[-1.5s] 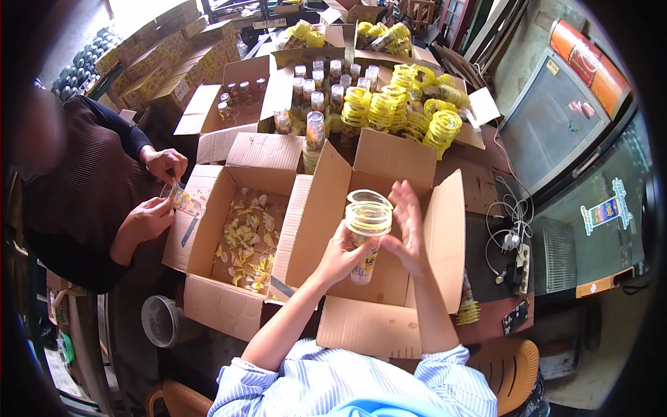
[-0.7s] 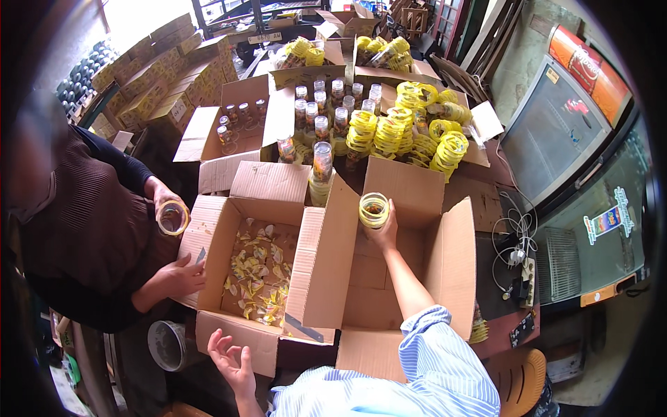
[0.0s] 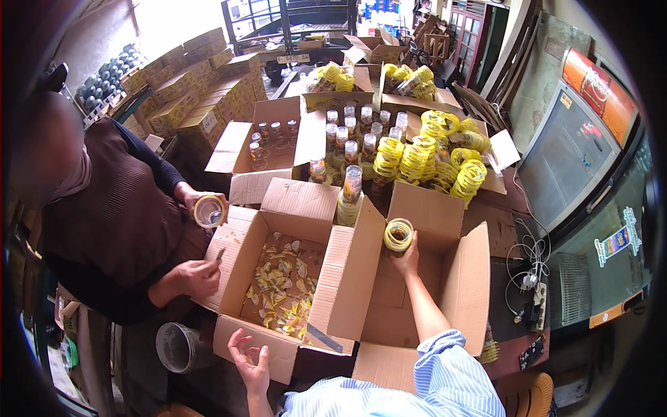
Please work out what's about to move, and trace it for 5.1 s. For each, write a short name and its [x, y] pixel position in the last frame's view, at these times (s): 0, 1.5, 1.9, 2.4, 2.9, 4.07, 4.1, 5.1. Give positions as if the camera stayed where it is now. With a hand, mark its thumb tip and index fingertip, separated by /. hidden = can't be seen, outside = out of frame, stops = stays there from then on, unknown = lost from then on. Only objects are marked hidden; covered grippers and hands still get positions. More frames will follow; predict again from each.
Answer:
stack of printed plastic cups with yellow lid remnants: [489, 348] [489, 348] [488, 336] [503, 360] [519, 380] [474, 333] [472, 332] [466, 359]
single printed plastic cup with yellow rim: hidden hidden hidden hidden hidden [469, 331] [464, 329] [168, 358]
left hand: [266, 350]/[241, 332] outside [337, 400]/[369, 388] [459, 395]/[462, 375] [481, 384]/[491, 362] [444, 348]/[460, 346] [439, 346]/[455, 343] [178, 376]/[174, 368]
right hand: [389, 252]/[418, 229] [480, 344]/[502, 330] [471, 348]/[491, 332] [495, 372]/[504, 347] [518, 391]/[519, 363] [472, 343]/[487, 333] [468, 342]/[483, 333] [411, 306]/[416, 303]

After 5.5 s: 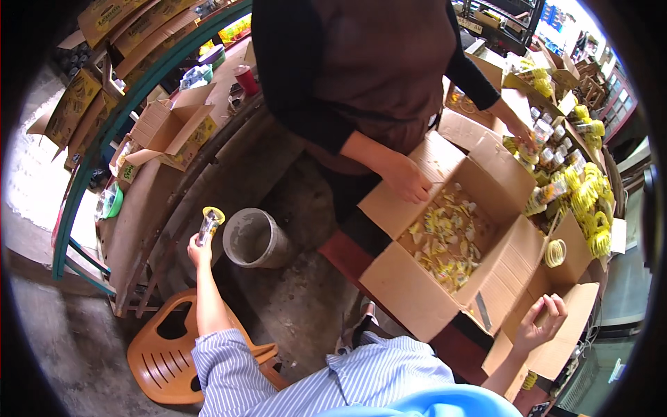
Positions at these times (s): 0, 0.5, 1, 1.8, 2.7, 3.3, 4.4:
single printed plastic cup with yellow rim: [208, 226] [210, 211] [213, 219] [434, 270] [470, 289] [473, 286] [470, 277]
left hand: [210, 236]/[196, 233] [200, 217]/[202, 205] [215, 227]/[207, 226] [408, 296]/[413, 274] [469, 304]/[475, 271] [471, 304]/[477, 273] [474, 279]/[472, 259]
right hand: [543, 302]/[547, 298] [535, 318]/[538, 312] [532, 323]/[536, 320] [458, 292]/[474, 266] [474, 282]/[483, 264] [484, 275]/[489, 265] [486, 238]/[483, 241]

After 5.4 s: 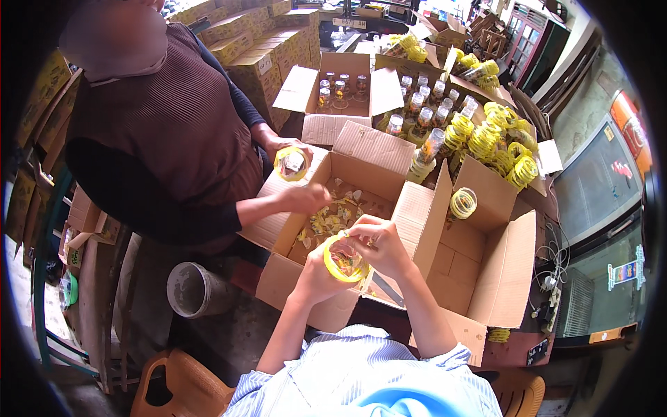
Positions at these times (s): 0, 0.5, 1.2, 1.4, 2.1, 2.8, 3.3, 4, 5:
single printed plastic cup with yellow rim: [345, 259] [346, 256] [351, 266] [343, 271] [333, 261] [338, 269] [335, 285] [330, 300] [327, 255]
left hand: [363, 276]/[352, 242] [360, 264]/[342, 234] [362, 277]/[353, 253] [359, 276]/[344, 254] [352, 275]/[328, 247] [355, 283]/[335, 250] [345, 306]/[343, 278] [338, 316]/[345, 284] [342, 276]/[319, 242]
right hand: [348, 241]/[346, 234] [345, 230]/[344, 228] [341, 238]/[355, 240] [358, 217]/[369, 227] [357, 243]/[361, 235] [336, 258]/[342, 246] [338, 273]/[353, 267] [353, 272]/[354, 291] [347, 242]/[350, 232]

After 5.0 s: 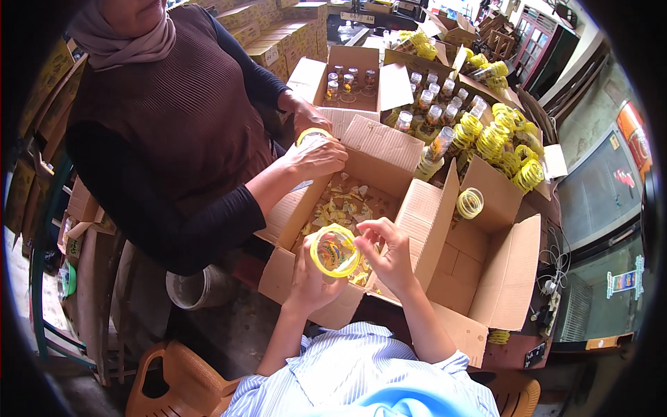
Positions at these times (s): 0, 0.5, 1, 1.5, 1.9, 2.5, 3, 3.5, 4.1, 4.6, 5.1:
single printed plastic cup with yellow rim: [335, 251] [347, 270] [342, 313] [343, 303] [344, 285] [352, 306] [354, 299] [354, 300] [345, 308] [356, 306] [349, 282]
left hand: [348, 273]/[326, 237] [364, 288]/[353, 263] [338, 341]/[349, 315] [348, 321]/[352, 297] [348, 315]/[354, 279] [355, 328]/[361, 301] [363, 312]/[363, 287] [363, 319]/[365, 293] [344, 339]/[363, 306] [362, 328]/[373, 293] [357, 307]/[362, 269]
right hand: [355, 238]/[358, 228] [351, 264]/[343, 250] [347, 296]/[362, 298] [352, 268]/[359, 275] [346, 270]/[361, 262] [355, 289]/[364, 285] [357, 269]/[366, 275] [354, 274]/[366, 273] [357, 273]/[365, 293] [382, 252]/[369, 270] [355, 269]/[370, 264]

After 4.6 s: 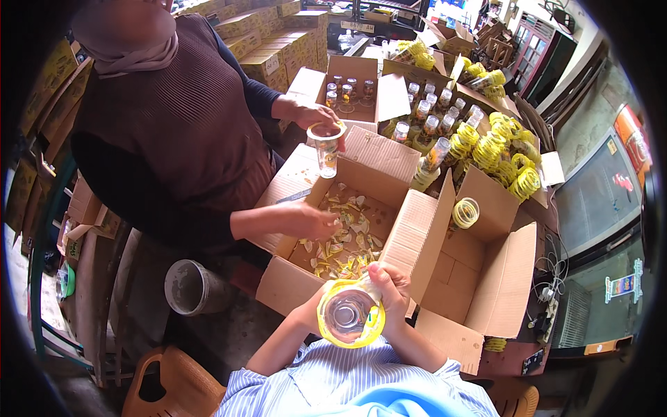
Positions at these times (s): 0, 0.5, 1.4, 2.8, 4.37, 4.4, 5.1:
single printed plastic cup with yellow rim: [350, 314] [344, 290] [334, 287] [347, 256] [293, 268] [294, 268] [331, 292]
left hand: [356, 335]/[367, 302] [352, 316]/[356, 278] [334, 305]/[337, 273] [353, 288]/[329, 235] [318, 283]/[285, 253] [319, 282]/[286, 254] [344, 306]/[312, 251]
right hand: [375, 262]/[363, 279] [350, 279]/[364, 274] [358, 303]/[363, 299] [356, 287]/[360, 294] [361, 290]/[361, 283] [363, 280]/[362, 269] [327, 293]/[319, 279]

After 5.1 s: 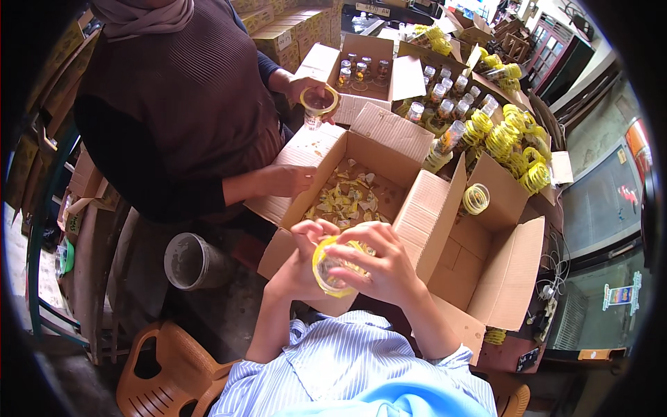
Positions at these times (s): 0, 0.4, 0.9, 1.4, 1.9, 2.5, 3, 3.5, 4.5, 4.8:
single printed plastic cup with yellow rim: [341, 266] [351, 274] [361, 276] [350, 277] [358, 272] [361, 263] [330, 264] [330, 251] [329, 243] [327, 244]
left hand: [352, 283]/[323, 221] [354, 299]/[362, 259] [372, 291]/[365, 259] [364, 291]/[353, 259] [364, 289]/[358, 248] [367, 276]/[363, 248] [352, 270]/[334, 244] [356, 263]/[336, 234] [349, 248]/[327, 231] [343, 246]/[320, 232]
right hand: [337, 267]/[329, 251] [351, 261]/[345, 248] [355, 259]/[363, 253] [384, 241]/[389, 238] [363, 246]/[372, 232] [366, 228]/[378, 229] [359, 229]/[365, 226] [349, 278]/[348, 265] [349, 273]/[350, 263] [348, 267]/[349, 260]

